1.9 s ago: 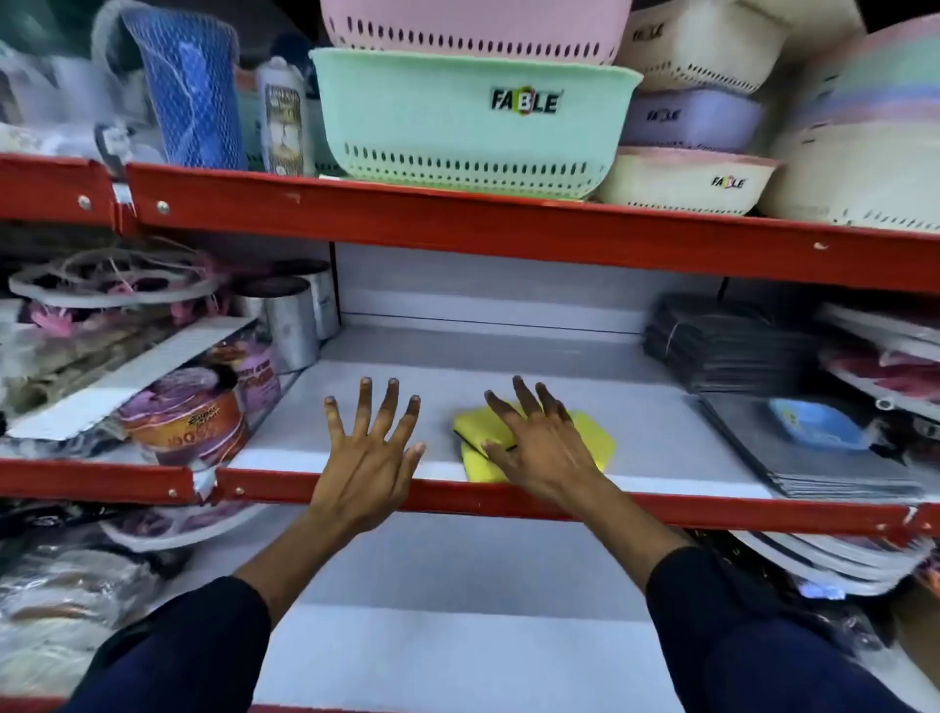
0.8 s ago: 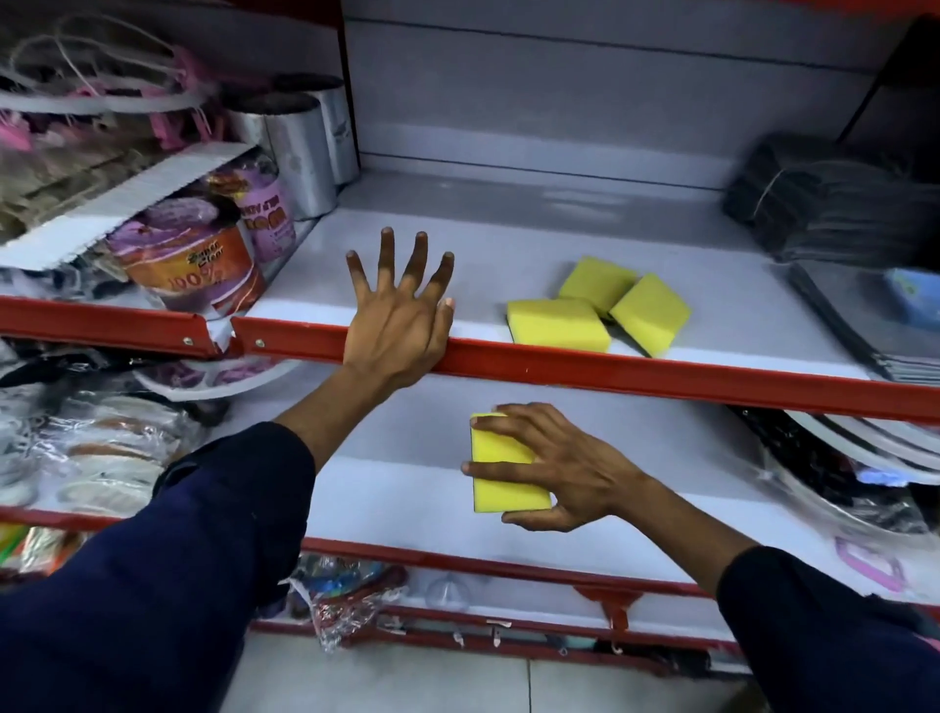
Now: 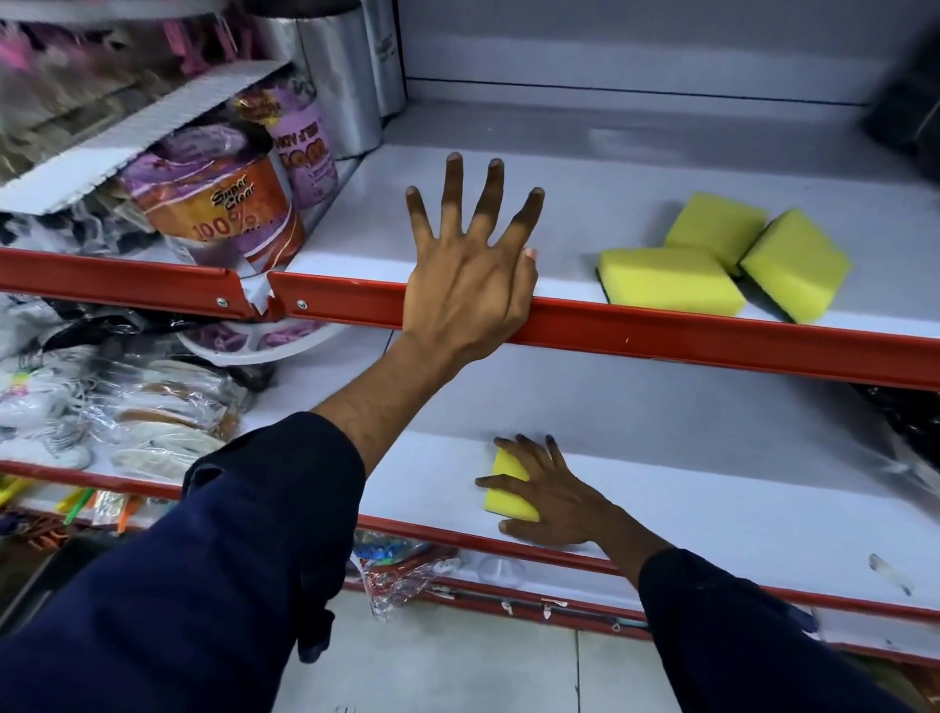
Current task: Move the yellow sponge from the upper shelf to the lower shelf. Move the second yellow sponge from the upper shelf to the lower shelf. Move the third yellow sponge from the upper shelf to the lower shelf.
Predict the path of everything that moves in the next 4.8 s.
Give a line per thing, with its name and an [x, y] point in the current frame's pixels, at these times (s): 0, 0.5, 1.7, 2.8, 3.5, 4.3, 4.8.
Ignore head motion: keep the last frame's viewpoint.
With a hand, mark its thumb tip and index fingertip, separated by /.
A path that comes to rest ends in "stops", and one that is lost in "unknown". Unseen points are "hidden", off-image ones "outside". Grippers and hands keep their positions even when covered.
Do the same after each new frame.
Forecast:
yellow sponge: [796, 265] [796, 265] [704, 359] [577, 498] stops
yellow sponge: [668, 281] [668, 281] [668, 281] [668, 281] [668, 281] [695, 199] [718, 462]
left hand: [525, 250]/[528, 191] [527, 250]/[532, 189] [532, 251]/[512, 208] [538, 252]/[528, 194] [555, 267]/[540, 225] [546, 267]/[535, 237] [545, 271]/[538, 235]
right hand: [501, 519]/[482, 475] [559, 445]/[526, 390] [700, 433]/[668, 322] [570, 512]/[546, 449] [705, 259]/[695, 183] [686, 258]/[662, 133] [712, 510]/[694, 427]

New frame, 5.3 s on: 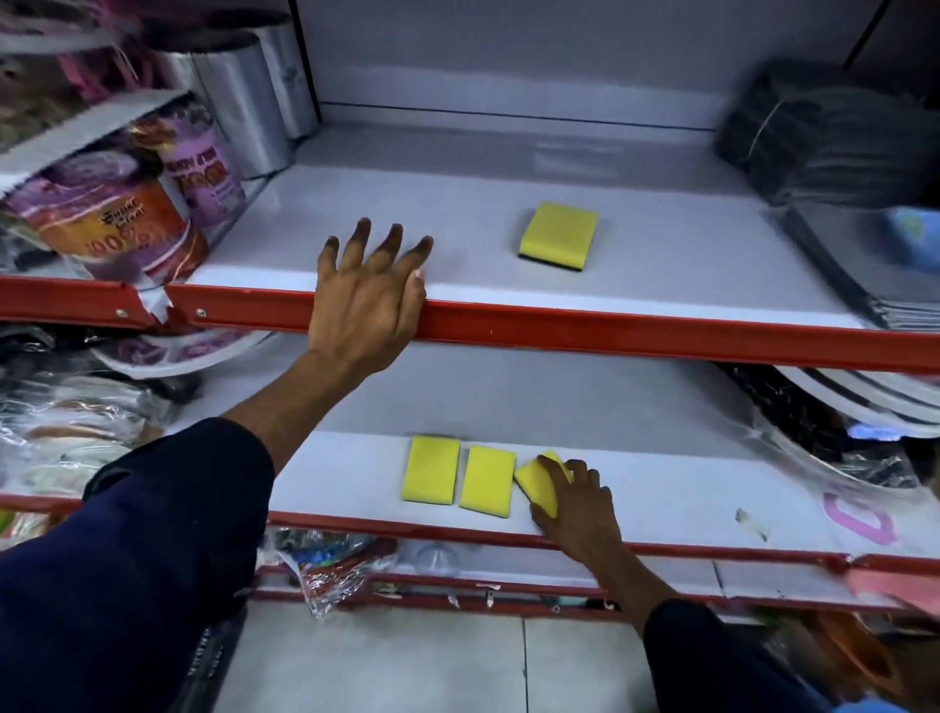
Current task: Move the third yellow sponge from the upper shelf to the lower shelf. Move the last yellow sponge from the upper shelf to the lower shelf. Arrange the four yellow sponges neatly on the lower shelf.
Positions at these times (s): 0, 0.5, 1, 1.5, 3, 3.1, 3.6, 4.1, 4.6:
yellow sponge: [543, 482] [553, 488] [553, 488] [553, 488] [553, 488] [553, 488] [553, 488] [560, 487] [563, 490]
yellow sponge: [558, 235] [558, 235] [558, 235] [550, 233] [620, 484] [622, 485] [624, 485] [623, 484] [626, 506]
left hand: [415, 271]/[419, 240] [416, 272]/[421, 241] [414, 273]/[422, 242] [412, 274]/[422, 246] [413, 273]/[422, 238] [416, 274]/[421, 235] [597, 453]/[601, 409] [570, 488]/[558, 469] [571, 501]/[569, 468]
right hand: [533, 504]/[546, 454] [539, 446]/[538, 411] [577, 227]/[580, 200] [522, 262]/[538, 197] [619, 523]/[606, 445] [618, 522]/[610, 444] [627, 497]/[632, 450] [623, 483]/[604, 454] [624, 505]/[612, 475]

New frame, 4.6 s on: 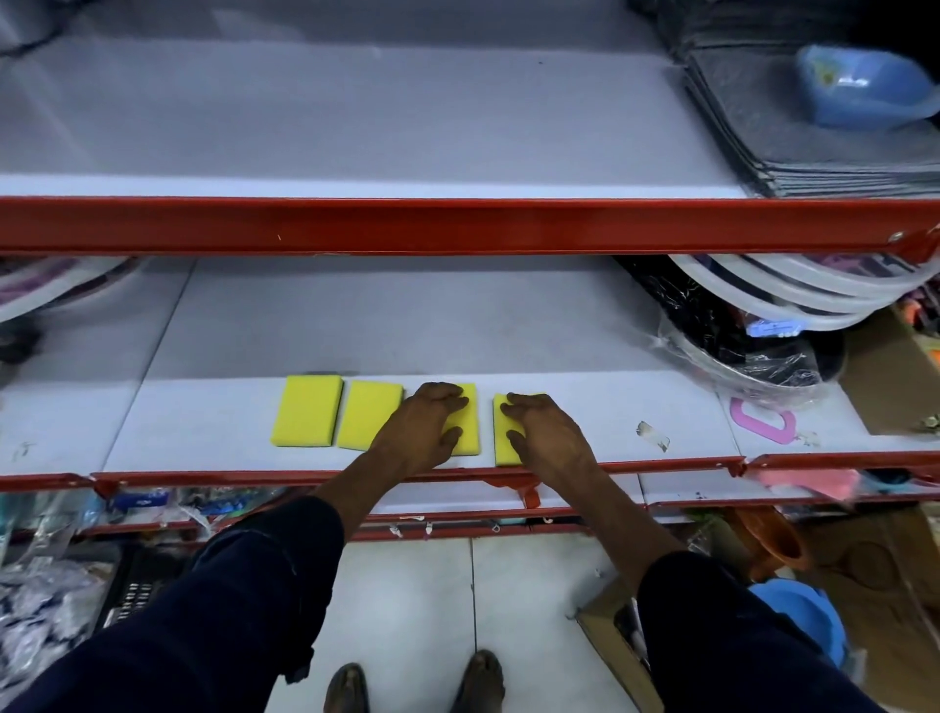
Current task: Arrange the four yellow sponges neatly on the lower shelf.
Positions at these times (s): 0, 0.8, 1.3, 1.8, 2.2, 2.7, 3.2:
yellow sponge: [307, 410] [307, 410] [307, 410] [307, 410] [307, 410] [328, 427] [353, 434]
yellow sponge: [367, 415] [367, 415] [374, 418] [411, 435] stops
yellow sponge: [455, 419] [471, 432] [460, 433] stops
left hand: [457, 429]/[460, 395] [475, 448]/[474, 412] [363, 422]/[388, 376] [408, 452]/[418, 402] [395, 431]/[404, 390] [325, 435]/[336, 395] [359, 447]/[368, 408]
right hand: [515, 429]/[506, 398] [505, 434]/[501, 404] [480, 434]/[480, 407] [473, 440]/[476, 411] stops

